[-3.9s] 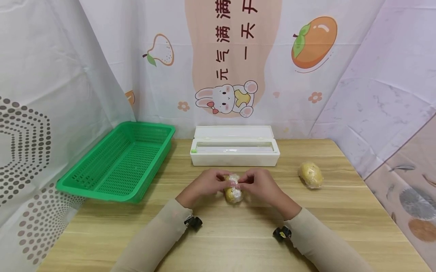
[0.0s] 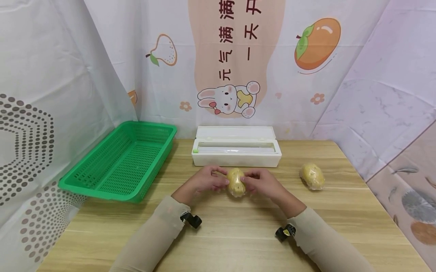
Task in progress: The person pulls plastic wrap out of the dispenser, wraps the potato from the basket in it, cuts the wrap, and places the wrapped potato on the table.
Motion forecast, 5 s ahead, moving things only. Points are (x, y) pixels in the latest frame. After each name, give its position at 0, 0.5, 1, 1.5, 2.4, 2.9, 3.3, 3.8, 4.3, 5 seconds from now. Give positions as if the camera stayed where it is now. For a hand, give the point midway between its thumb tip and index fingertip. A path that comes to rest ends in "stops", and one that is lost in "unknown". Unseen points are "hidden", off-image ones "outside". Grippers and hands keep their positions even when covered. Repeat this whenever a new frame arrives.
plastic-wrapped yellow potato: (236, 183) (236, 186) (237, 187) (237, 187) (239, 186) (248, 186) (259, 184) (275, 183) (290, 182) (301, 178)
left hand: (228, 179) (228, 184) (229, 184) (229, 184) (231, 184) (240, 184) (252, 183) (268, 182) (284, 180) (294, 178)
right hand: (240, 179) (241, 182) (241, 182) (242, 181) (309, 157) (320, 165) (319, 169) (318, 170) (319, 171) (322, 171)

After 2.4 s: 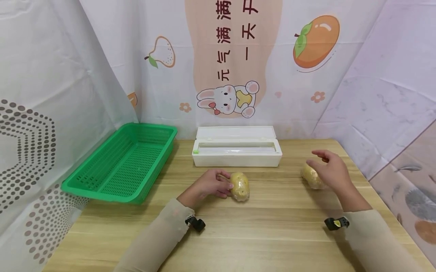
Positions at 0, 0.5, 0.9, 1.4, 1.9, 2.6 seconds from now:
plastic-wrapped yellow potato: (239, 187) (248, 186) (260, 184) (276, 182) (290, 181) (302, 178)
left hand: (232, 185) (241, 184) (253, 183) (269, 181) (284, 180) (295, 177)
right hand: (310, 156) (321, 164) (320, 168) (319, 169) (320, 170) (323, 170)

